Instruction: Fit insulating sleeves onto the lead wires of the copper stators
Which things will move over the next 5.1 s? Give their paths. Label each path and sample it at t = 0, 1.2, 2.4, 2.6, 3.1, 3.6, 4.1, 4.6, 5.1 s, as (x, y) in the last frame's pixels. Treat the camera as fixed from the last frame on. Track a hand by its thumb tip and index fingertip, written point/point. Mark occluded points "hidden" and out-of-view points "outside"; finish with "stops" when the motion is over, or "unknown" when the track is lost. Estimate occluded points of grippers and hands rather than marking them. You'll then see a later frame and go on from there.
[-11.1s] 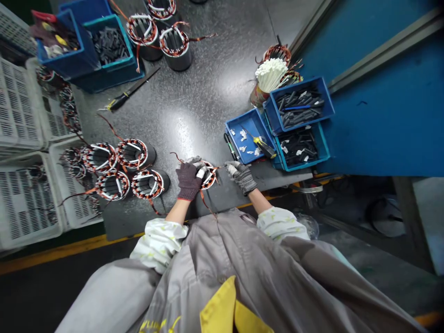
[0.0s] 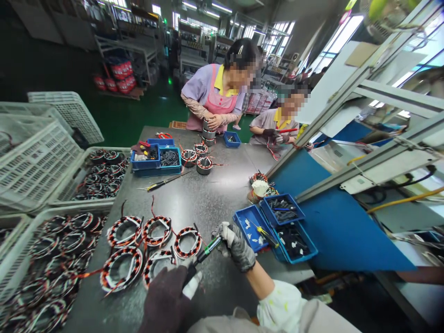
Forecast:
copper-wound stator: (160, 267) (160, 267) (160, 267) (162, 277) (168, 273) (172, 269) (168, 300) (167, 297) (167, 296)
copper-wound stator: (122, 269) (122, 269) (122, 269) (121, 279) (115, 295) (111, 308) (112, 302) (109, 300) (110, 298)
green and black marker pen: (208, 250) outside hidden hidden hidden hidden hidden hidden hidden
left hand: (191, 272)/(186, 285) outside outside/(115, 322) (127, 314)/(123, 282) unknown
right hand: (221, 226)/(220, 239) (238, 319)/outside (185, 299)/(175, 298) (164, 302)/(162, 286) unknown

